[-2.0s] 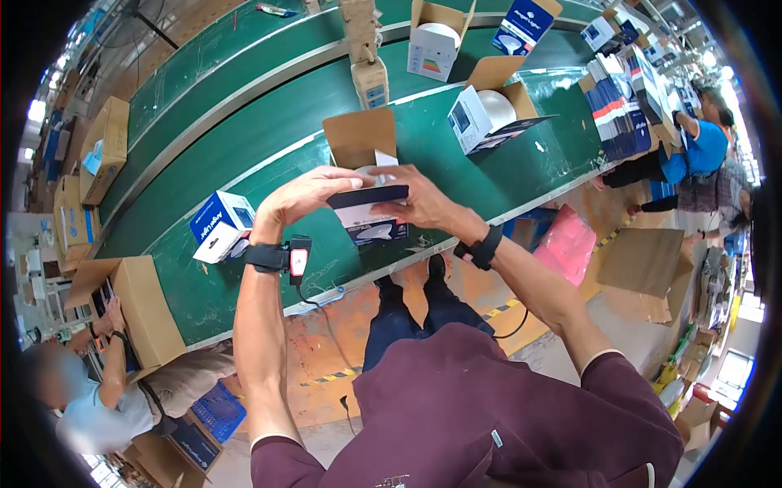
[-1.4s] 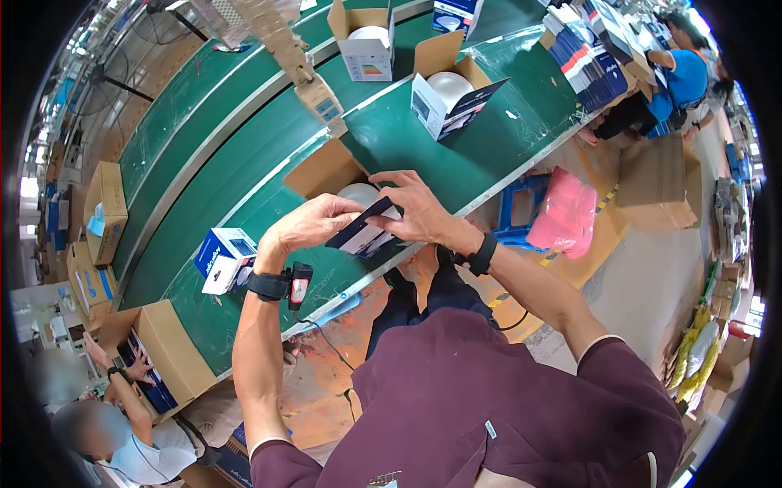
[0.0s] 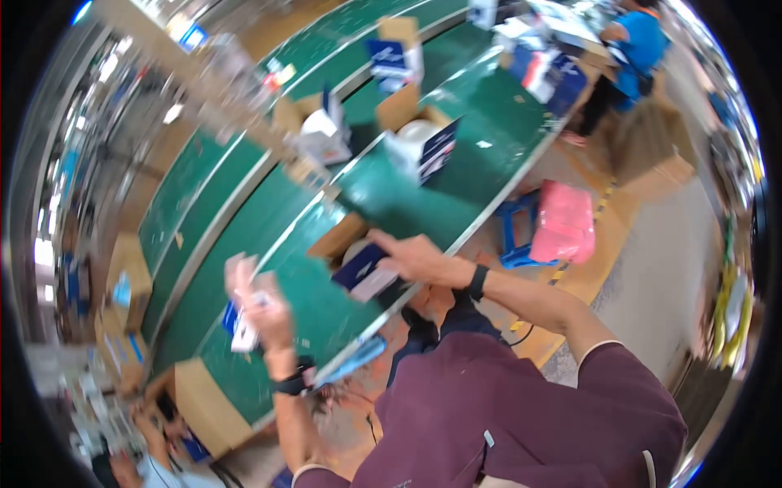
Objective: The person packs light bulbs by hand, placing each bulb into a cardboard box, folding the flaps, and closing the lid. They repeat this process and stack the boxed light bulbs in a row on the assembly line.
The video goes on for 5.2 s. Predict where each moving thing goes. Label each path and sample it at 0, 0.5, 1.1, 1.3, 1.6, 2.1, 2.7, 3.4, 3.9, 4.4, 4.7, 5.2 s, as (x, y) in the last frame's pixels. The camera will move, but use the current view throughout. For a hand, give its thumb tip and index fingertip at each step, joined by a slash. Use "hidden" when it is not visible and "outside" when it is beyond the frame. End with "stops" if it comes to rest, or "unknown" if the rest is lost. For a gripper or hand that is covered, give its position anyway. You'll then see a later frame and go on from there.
blue and white light bulb box: (363, 265) (360, 260) (364, 262) (361, 265) (362, 266) (348, 270) (356, 272) (356, 259) (358, 259) (272, 366) (233, 360) (219, 349)
blue and white light bulb box: (320, 132) (320, 132) (320, 132) (320, 132) (320, 132) (320, 132) (320, 132) (320, 132) (320, 132) (320, 132) (320, 132) (239, 217)
left hand: (277, 278)/(253, 261) (371, 289)/(352, 266) (371, 296)/(366, 294) (364, 295)/(360, 294) (372, 299)/(367, 280) (367, 297)/(362, 270) (364, 301)/(356, 281) (361, 277)/(339, 280) (351, 279)/(341, 278) (273, 386)/(274, 382) (228, 377)/(231, 376) (205, 301)/(187, 304)
right hand: (382, 268)/(373, 236) (389, 278)/(377, 260) (386, 282)/(376, 270) (376, 248)/(367, 218) (358, 254)/(355, 230) (360, 286)/(339, 265) (373, 283)/(362, 283) (369, 261)/(370, 239) (366, 255)/(366, 252) (278, 367)/(285, 351) (236, 351)/(233, 337) (242, 207)/(238, 209)

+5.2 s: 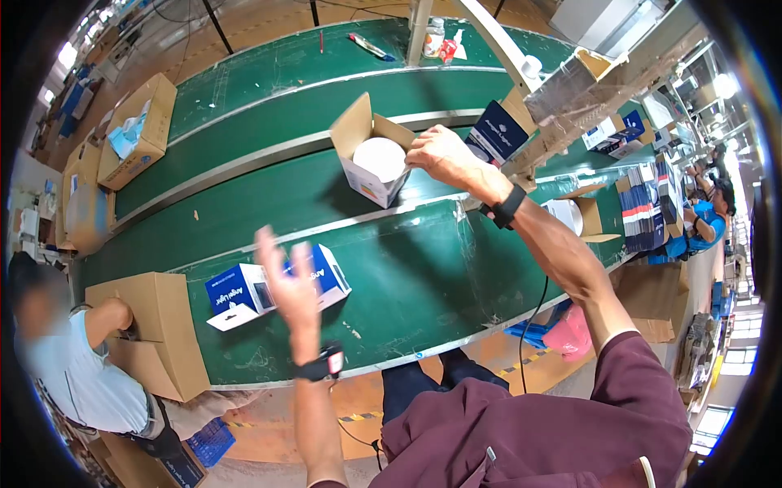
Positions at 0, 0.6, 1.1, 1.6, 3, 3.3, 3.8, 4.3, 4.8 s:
blue and white light bulb box: (378, 165) (495, 298) (500, 306) (490, 294) (510, 295) (487, 290) (460, 289) (470, 287) (452, 286)
left hand: (301, 251)/(261, 236) (457, 319)/(414, 286) (460, 263)/(465, 267) (461, 286)/(462, 282) (356, 171)/(320, 143) (466, 322)/(465, 279) (442, 317)/(440, 308) (442, 321)/(450, 309) (436, 319)/(455, 292)
right hand: (422, 168)/(415, 167) (506, 289)/(501, 282) (476, 286)/(482, 243) (474, 290)/(478, 256) (485, 292)/(488, 258) (468, 302)/(475, 260) (462, 310)/(468, 299) (464, 280)/(462, 242) (494, 262)/(467, 253)

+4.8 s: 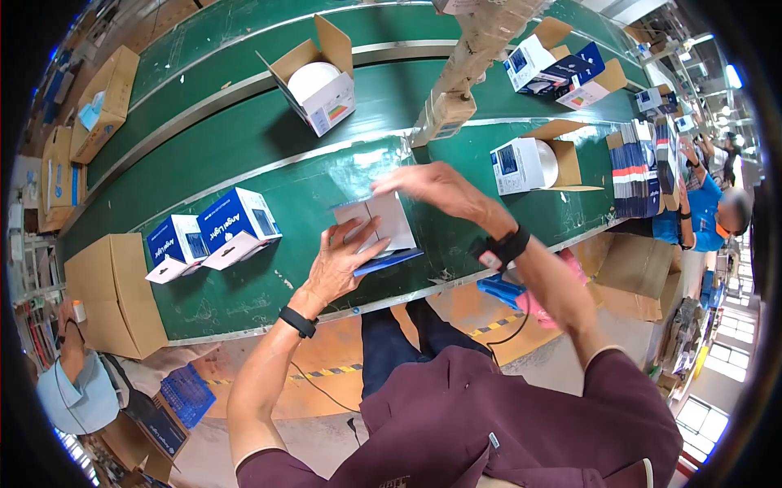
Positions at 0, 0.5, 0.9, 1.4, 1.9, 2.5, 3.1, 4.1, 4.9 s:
blue and white light bulb box: (378, 232) (370, 235) (370, 235) (373, 242) (387, 248) (390, 248) (377, 233) (231, 208) (235, 214)
blue and white light bulb box: (318, 88) (318, 88) (318, 88) (318, 88) (318, 88) (318, 88) (318, 88) (236, 98) (431, 259)
left hand: (365, 270)/(383, 239) (361, 269)/(373, 243) (362, 272)/(361, 242) (358, 276)/(360, 256) (383, 288)/(381, 267) (383, 282)/(387, 264) (373, 247)/(347, 225) (201, 113)/(208, 121) (348, 230)/(337, 221)
right hand: (409, 201)/(381, 190) (389, 272)/(359, 250) (389, 256)/(356, 244) (406, 259)/(372, 254) (434, 277)/(410, 263) (430, 267)/(411, 258) (397, 226)/(394, 206) (235, 216)/(255, 196) (437, 267)/(434, 252)

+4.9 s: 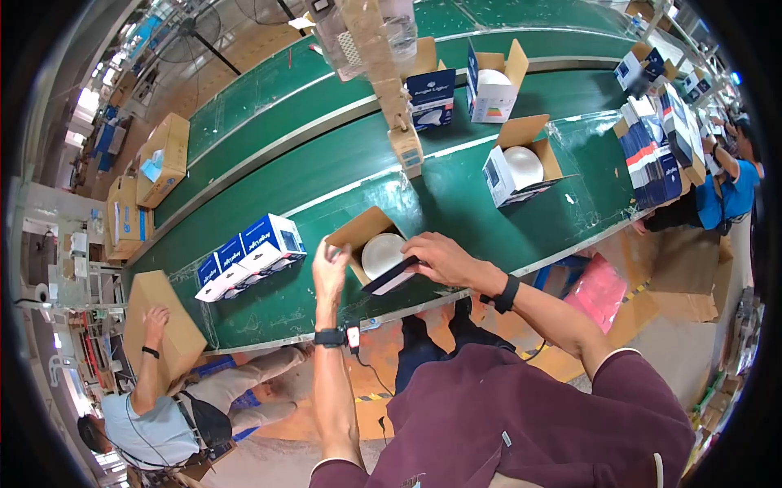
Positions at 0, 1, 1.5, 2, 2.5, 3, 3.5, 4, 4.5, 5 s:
blue and white light bulb box: (379, 256) (372, 261) (374, 264) (374, 264) (371, 260) (364, 255) (370, 250) (367, 251) (364, 254) (357, 255)
left hand: (342, 246)/(337, 241) (372, 234)/(377, 246) (380, 258)/(387, 255) (387, 259)/(390, 258) (325, 225)/(327, 217) (393, 285)/(358, 245) (377, 283)/(377, 278) (364, 288)/(365, 282) (354, 286)/(367, 261) (353, 282)/(342, 263)
right hand: (413, 271)/(408, 258) (386, 259)/(394, 232) (385, 265)/(396, 234) (392, 272)/(394, 238) (397, 264)/(395, 232) (393, 273)/(381, 235) (400, 271)/(400, 268) (384, 252)/(385, 223) (358, 222)/(350, 217) (379, 273)/(361, 266)

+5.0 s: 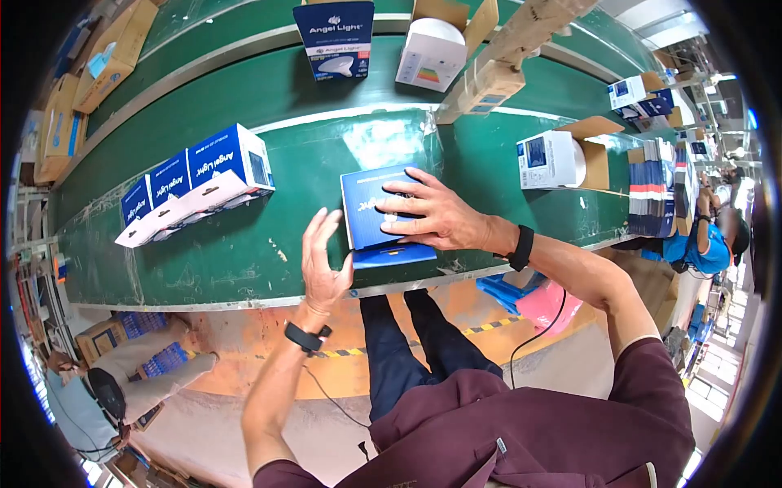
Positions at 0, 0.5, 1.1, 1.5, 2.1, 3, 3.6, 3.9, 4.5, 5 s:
blue and white light bulb box: (385, 216) (380, 219) (388, 208) (384, 204) (297, 157) (187, 175) stops
blue and white light bulb box: (336, 39) (336, 39) (336, 39) (336, 39) (336, 39) (232, 83) (281, 221) (319, 226) (344, 202) (323, 215)
blue and white light bulb box: (434, 51) (434, 51) (434, 51) (434, 51) (434, 51) (434, 51) (390, 111) (507, 183) (526, 191) (526, 191)
left hand: (355, 248)/(350, 220) (376, 256)/(360, 219) (370, 232)/(348, 212) (361, 213)/(348, 195) (190, 175)/(178, 163) (202, 96)/(203, 89) (235, 248)/(242, 259) (240, 202)/(252, 211) (371, 243)/(361, 217) (326, 191)/(342, 206)
right hand: (406, 245)/(383, 231) (426, 272)/(400, 239) (404, 224)/(421, 188) (406, 189)/(410, 175) (307, 134)/(328, 130) (295, 95)/(318, 59) (474, 137)/(471, 150) (580, 228)/(565, 230) (406, 233)/(417, 170) (352, 241)/(379, 225)

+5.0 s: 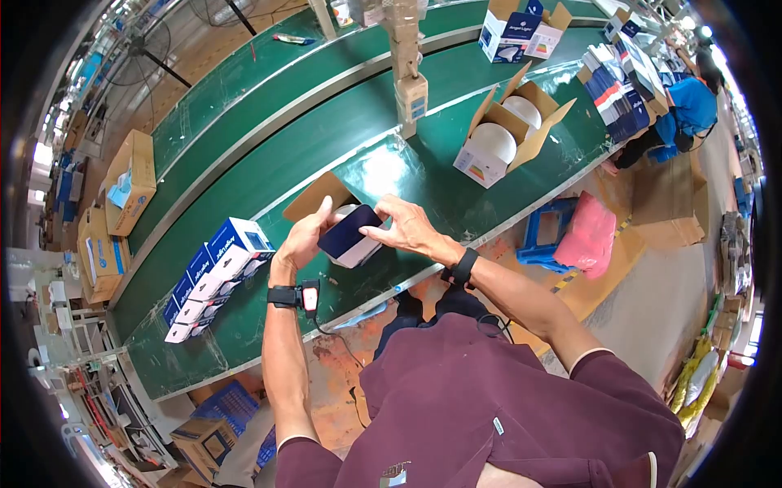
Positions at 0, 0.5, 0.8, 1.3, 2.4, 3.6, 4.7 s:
blue and white light bulb box: (346, 232) (345, 238) (344, 239) (348, 229) (338, 230) (356, 239) (355, 248)
left hand: (335, 206)/(352, 215) (342, 232)/(355, 231) (346, 238)/(354, 236) (354, 243)/(351, 246) (352, 269)/(333, 237) (357, 275)/(350, 258) (347, 280)/(339, 257)
right hand: (365, 233)/(379, 217) (356, 243)/(377, 229) (358, 253)/(367, 231) (360, 252)/(362, 225) (354, 259)/(332, 231) (345, 235)/(347, 200) (359, 260)/(345, 260)

